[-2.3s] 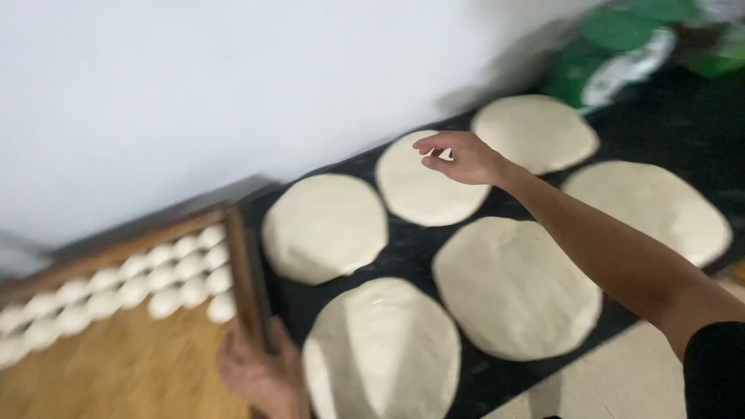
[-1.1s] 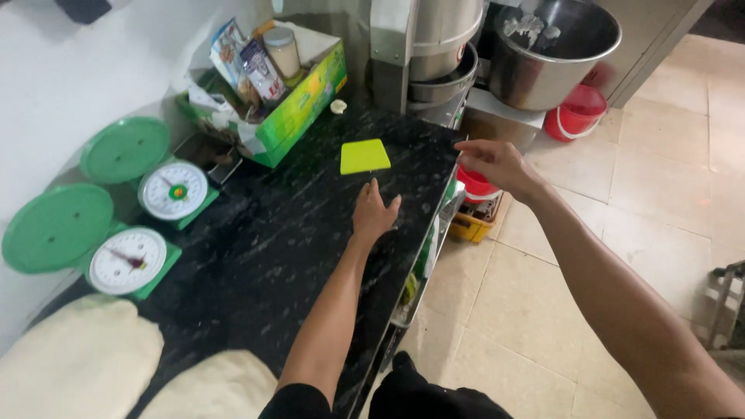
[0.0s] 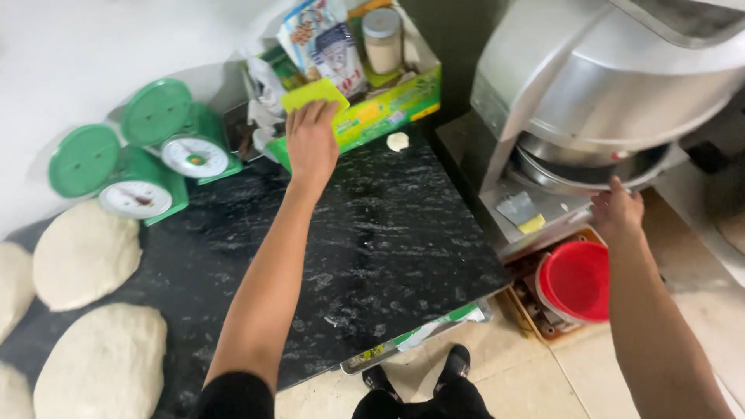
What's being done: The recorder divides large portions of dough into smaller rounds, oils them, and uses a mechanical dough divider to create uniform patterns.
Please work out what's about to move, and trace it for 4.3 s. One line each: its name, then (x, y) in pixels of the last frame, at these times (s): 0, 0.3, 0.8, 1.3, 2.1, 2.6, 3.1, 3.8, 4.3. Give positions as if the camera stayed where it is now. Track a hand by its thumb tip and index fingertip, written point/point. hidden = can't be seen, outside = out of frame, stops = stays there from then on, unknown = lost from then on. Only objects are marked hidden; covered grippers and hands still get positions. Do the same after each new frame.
yellow-green plastic dough scraper: (314, 100) (304, 135) hidden hidden hidden hidden hidden hidden hidden
round metal pan: (590, 170) (590, 170) (624, 224) (574, 287) (242, 304) (249, 308) (242, 309) (235, 311) (234, 308)
wooden-handled pastry brush: hidden hidden hidden hidden hidden (245, 140) (244, 103) (241, 121) (254, 128)
left hand: (327, 124)/(335, 102) (321, 143)/(311, 117) (314, 266)/(292, 242) (315, 319)/(311, 285) (175, 349)/(162, 336) (162, 333)/(160, 326) stops
right hand: (610, 177)/(610, 182) (612, 172)/(609, 179) (637, 279)/(637, 273) (663, 383)/(660, 386) (316, 291)/(348, 300) (242, 149)/(239, 123) (237, 105)/(249, 102) (241, 131)/(242, 122) (249, 107)/(258, 114)

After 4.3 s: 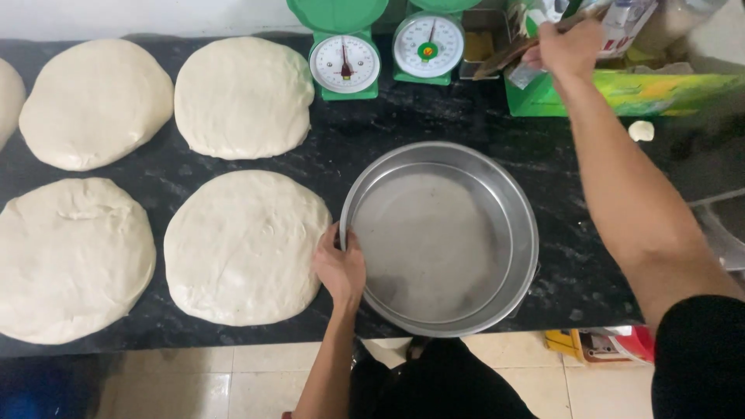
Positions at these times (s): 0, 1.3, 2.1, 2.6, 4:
wooden-handled pastry brush: (524, 49) (468, 172) (410, 222) (410, 246) (179, 306)
left hand: (350, 231)/(343, 222) (337, 219)/(340, 219) (341, 217)/(342, 216) (342, 218)/(343, 216) (101, 354)/(135, 333)
right hand: (543, 23)/(540, 35) (467, 166)/(475, 165) (415, 211)/(418, 214) (416, 232)/(417, 232) (176, 306)/(164, 301)

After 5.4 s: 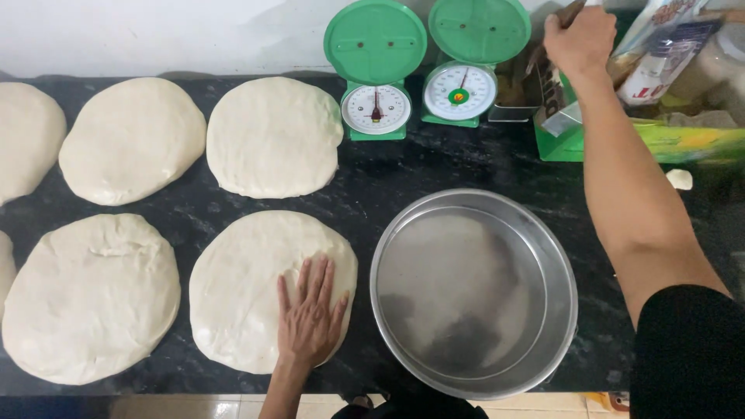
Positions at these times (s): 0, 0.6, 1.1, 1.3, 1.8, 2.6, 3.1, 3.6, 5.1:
wooden-handled pastry brush: (549, 37) (574, 74) (256, 140) (263, 77) (236, 158) (279, 142) (37, 304) (25, 358) (73, 79)
left hand: (343, 296)/(329, 259) (310, 292)/(303, 255) (152, 285)/(162, 256) (105, 289)/(121, 264) (185, 198)/(187, 175) (297, 211)/(309, 184) outside/(25, 372) outside (77, 298)/(63, 263)
right hand: (553, 21)/(566, 25) (625, 57)/(618, 60) (269, 112)/(273, 115) (256, 68)/(267, 66) (237, 166)/(238, 155) (284, 144)/(287, 134) (19, 294)/(35, 289) (14, 368)/(26, 361) (55, 76)/(67, 73)

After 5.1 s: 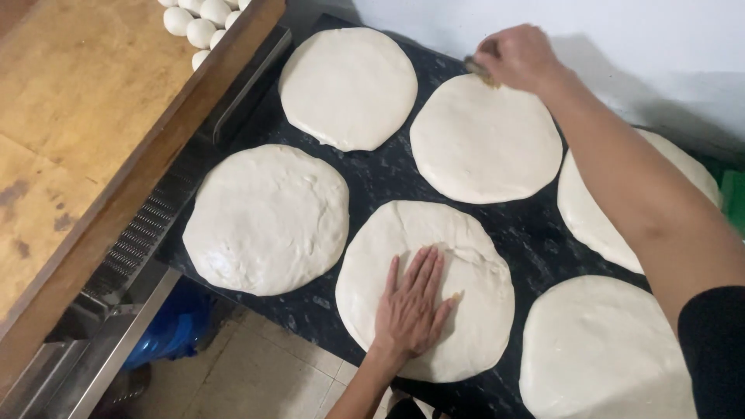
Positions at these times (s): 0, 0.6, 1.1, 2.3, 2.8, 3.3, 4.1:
wooden-handled pastry brush: (485, 65) (573, 86) (650, 207) hidden hidden hidden hidden
large flat dough round: (268, 219) (268, 219) (268, 219) (268, 219) (286, 214) (279, 227) (283, 239)
left hand: (451, 298)/(437, 252) (455, 299)/(440, 252) (455, 291)/(436, 249) (303, 243)/(278, 220) (222, 182)/(210, 185) (196, 213)/(198, 196) (212, 231)/(230, 221)
right hand: (476, 57)/(480, 56) (567, 85)/(569, 88) (682, 211)/(670, 210) unknown

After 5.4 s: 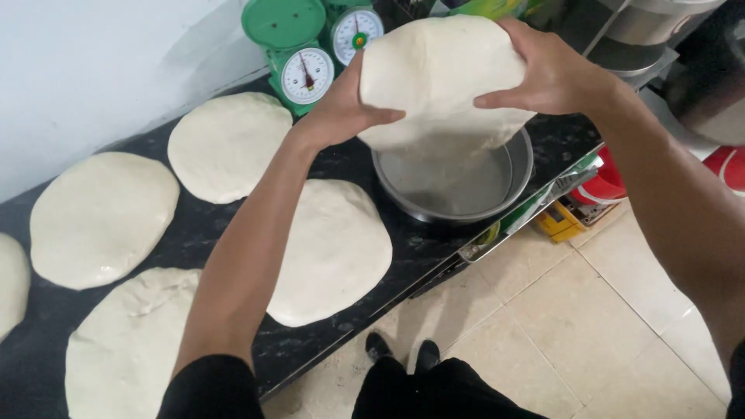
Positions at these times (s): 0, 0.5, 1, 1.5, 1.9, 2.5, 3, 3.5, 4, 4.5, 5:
round metal pan: (453, 166) (453, 166) (453, 166) (453, 166) (453, 166) (453, 166) (453, 166) (446, 153) (467, 147) stops
large flat dough round: (442, 87) (453, 151) (454, 154) (456, 149) (451, 155) (449, 156) (447, 155) (446, 154) (461, 157) (460, 159) (459, 163)
left hand: (401, 116)/(385, 48) (396, 181)/(413, 176) (435, 154)/(410, 134) (421, 134)/(400, 123) (422, 153)/(395, 144) (436, 133)/(425, 112) (455, 144)/(451, 119) (480, 138)/(478, 115) (462, 121)/(435, 112) (464, 134)/(458, 109) (468, 134)/(466, 116)
right hand: (478, 112)/(481, 33) (495, 190)/(473, 186) (422, 148)/(406, 124) (421, 133)/(404, 118) (408, 140)/(397, 113) (437, 142)/(431, 112) (450, 139)/(459, 113) (517, 128)/(529, 113) (477, 98)/(468, 81) (462, 143)/(469, 116) (466, 133)/(477, 108)

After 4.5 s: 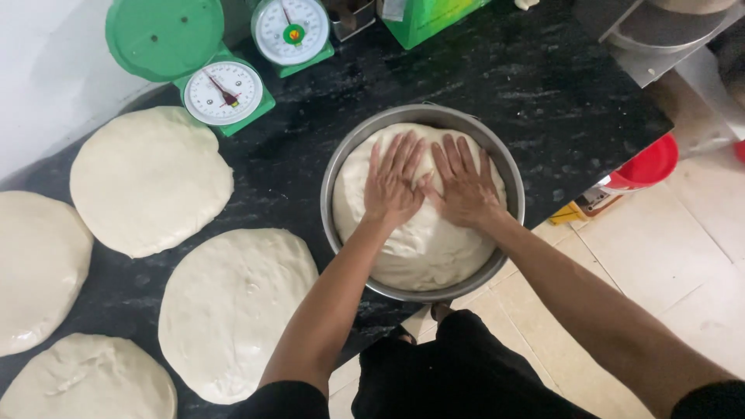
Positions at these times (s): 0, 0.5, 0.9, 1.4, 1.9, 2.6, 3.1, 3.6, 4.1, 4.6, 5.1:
round metal pan: (423, 203) (423, 203) (423, 203) (423, 203) (423, 203) (423, 203) (423, 203) (423, 203) (423, 203) (423, 203) (424, 182)
large flat dough round: (419, 207) (419, 207) (420, 207) (421, 207) (426, 207) (432, 202) (422, 204) (420, 208) (422, 211) (429, 207) (424, 188)
left hand: (426, 174)/(421, 139) (434, 170)/(435, 141) (417, 168)/(410, 135) (397, 168)/(379, 140) (393, 184)/(373, 154) (320, 186)/(339, 159) (315, 201)/(314, 179) (318, 199)/(316, 177) (322, 184)/(315, 162) (331, 258)/(309, 245) (340, 263)/(330, 246)
right hand: (425, 183)/(438, 142) (431, 168)/(449, 131) (410, 179)/(425, 133) (400, 178)/(411, 133) (394, 181)/(392, 142) (375, 184)/(372, 149) (353, 240)/(343, 197) (400, 228)/(379, 196) (392, 203)/(374, 170) (377, 219)/(347, 190) (417, 104)/(423, 103)

